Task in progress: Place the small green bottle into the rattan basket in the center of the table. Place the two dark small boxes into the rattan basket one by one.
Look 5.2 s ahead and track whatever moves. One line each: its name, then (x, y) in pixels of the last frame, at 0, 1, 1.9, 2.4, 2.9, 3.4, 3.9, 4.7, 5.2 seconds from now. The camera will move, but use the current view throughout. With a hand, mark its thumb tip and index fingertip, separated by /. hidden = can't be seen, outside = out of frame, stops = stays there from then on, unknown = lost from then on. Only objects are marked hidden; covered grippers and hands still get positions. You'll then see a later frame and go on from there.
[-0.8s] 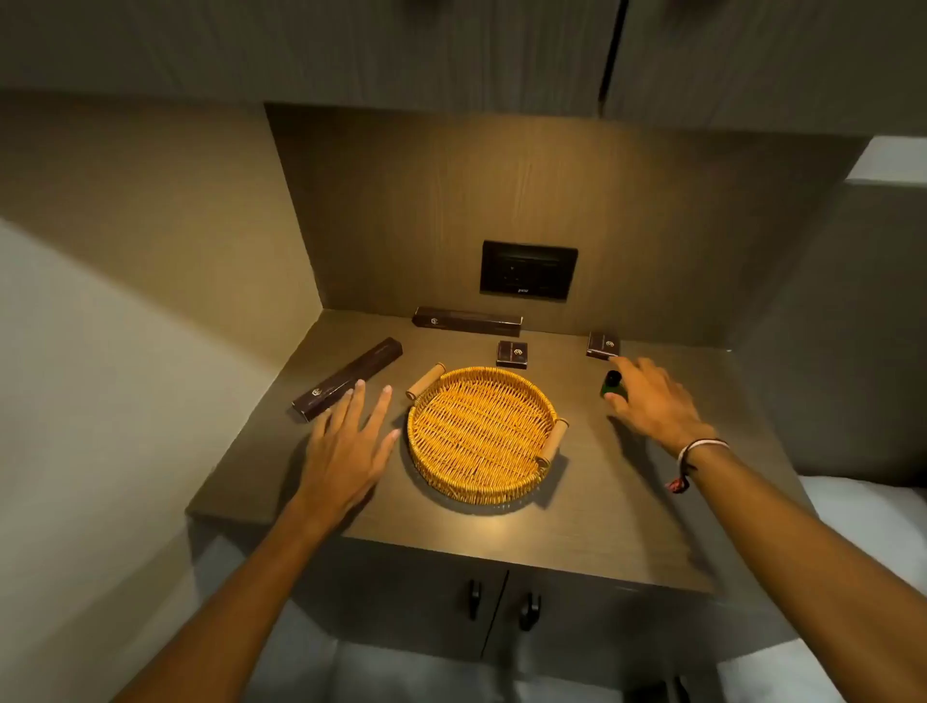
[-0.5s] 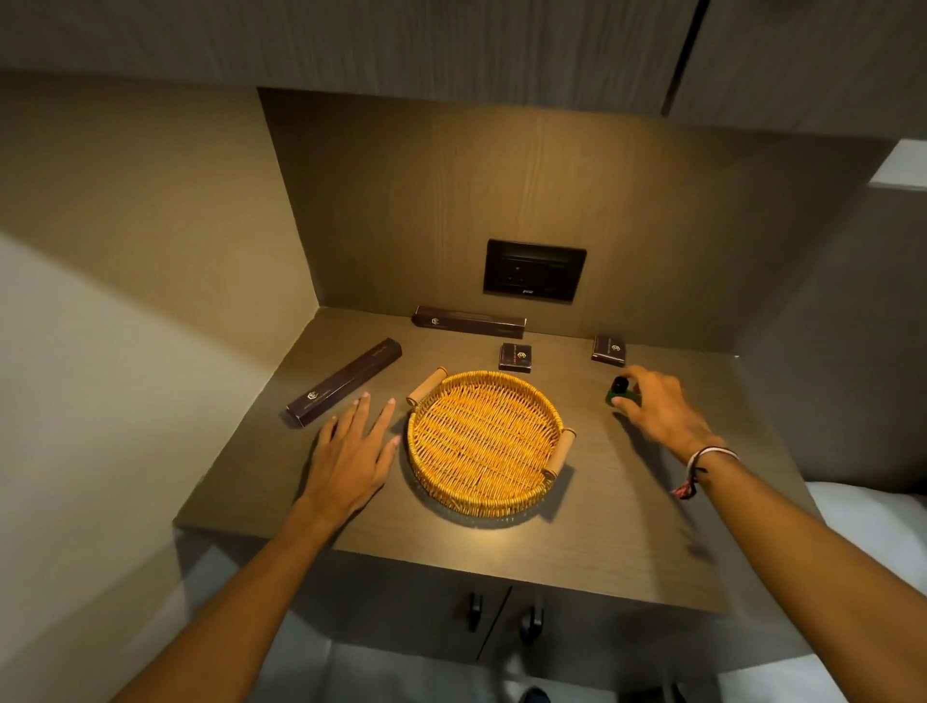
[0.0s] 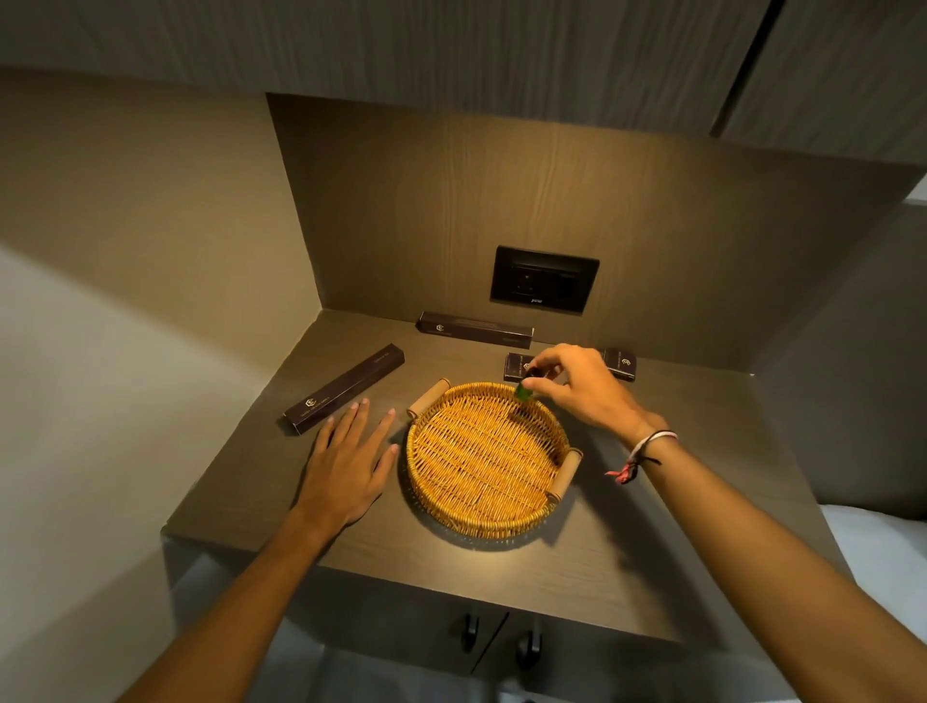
small dark square box: (620, 362) (611, 361) (463, 488) stops
small dark square box: (517, 367) (517, 367) (517, 367) (517, 367) (518, 367) (483, 351) (483, 455) (477, 461) (486, 459)
right hand: (525, 381)/(529, 369) (600, 371)/(612, 366) (465, 508)/(468, 469) (514, 351)/(525, 336) (496, 371)/(520, 354) (479, 381)/(471, 355) (485, 450)/(462, 434) (504, 475)/(447, 455) (478, 358)/(471, 339)

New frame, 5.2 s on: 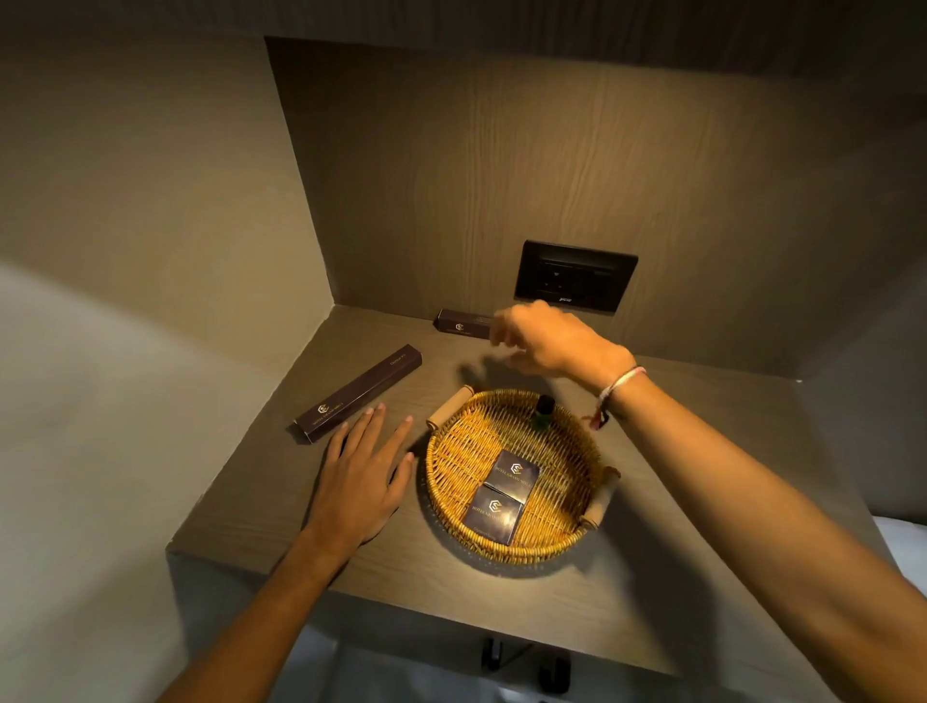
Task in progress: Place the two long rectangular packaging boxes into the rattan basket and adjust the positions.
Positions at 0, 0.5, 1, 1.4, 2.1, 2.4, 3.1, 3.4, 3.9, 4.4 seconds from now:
long dark brown box: (484, 328) (499, 341) (559, 390) (574, 464) stops
long dark brown box: (358, 393) (358, 393) (358, 393) (358, 393) (358, 393) (361, 388) (493, 403) (489, 409) (486, 419) (486, 419)
left hand: (407, 455)/(405, 417) (405, 455)/(404, 418) (406, 456)/(404, 418) (407, 456)/(404, 418) (386, 421)/(385, 404) (357, 399)/(342, 386) (496, 428)/(479, 398) (487, 421)/(483, 390) (480, 385)/(463, 363) (470, 397)/(469, 382)
right hand: (504, 365)/(495, 344) (543, 355)/(540, 335) (600, 373)/(575, 354) (607, 426)/(580, 421) (633, 401)/(635, 380) (621, 422)/(636, 394) (620, 419)/(636, 391) (619, 418)/(635, 389) (629, 405)/(632, 427) (591, 491)/(610, 464)

